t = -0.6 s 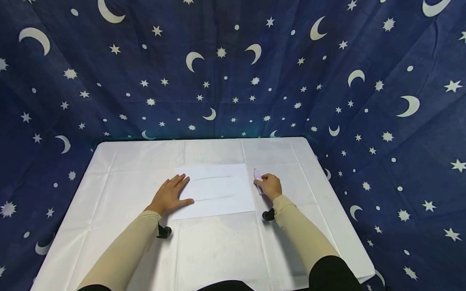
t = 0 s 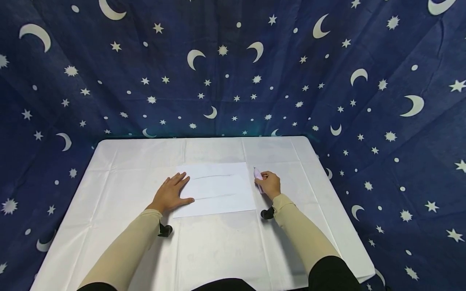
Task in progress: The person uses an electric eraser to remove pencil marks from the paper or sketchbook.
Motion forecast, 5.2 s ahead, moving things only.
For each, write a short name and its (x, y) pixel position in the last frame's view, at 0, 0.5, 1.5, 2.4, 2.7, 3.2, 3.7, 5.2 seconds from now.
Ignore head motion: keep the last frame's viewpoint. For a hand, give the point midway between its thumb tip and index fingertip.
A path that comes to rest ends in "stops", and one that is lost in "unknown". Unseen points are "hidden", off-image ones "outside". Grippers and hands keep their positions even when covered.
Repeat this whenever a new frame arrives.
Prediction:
light purple electric eraser: (258, 178) (256, 174) (244, 175) (239, 178) stops
right hand: (260, 178) (256, 175) (246, 173) (241, 176) (241, 177) stops

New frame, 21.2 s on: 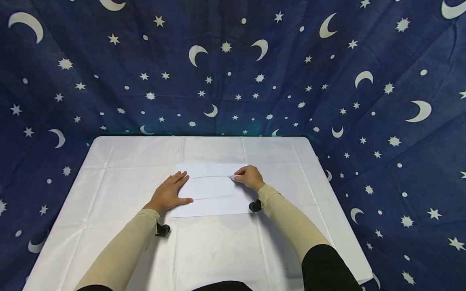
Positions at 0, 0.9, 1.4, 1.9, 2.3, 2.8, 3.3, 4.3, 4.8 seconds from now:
light purple electric eraser: (234, 178) (227, 178) (227, 177) (229, 177) (226, 177) (230, 177) (227, 177) (228, 178) (224, 178)
right hand: (236, 178) (229, 178) (229, 177) (232, 177) (228, 177) (232, 177) (229, 178) stops

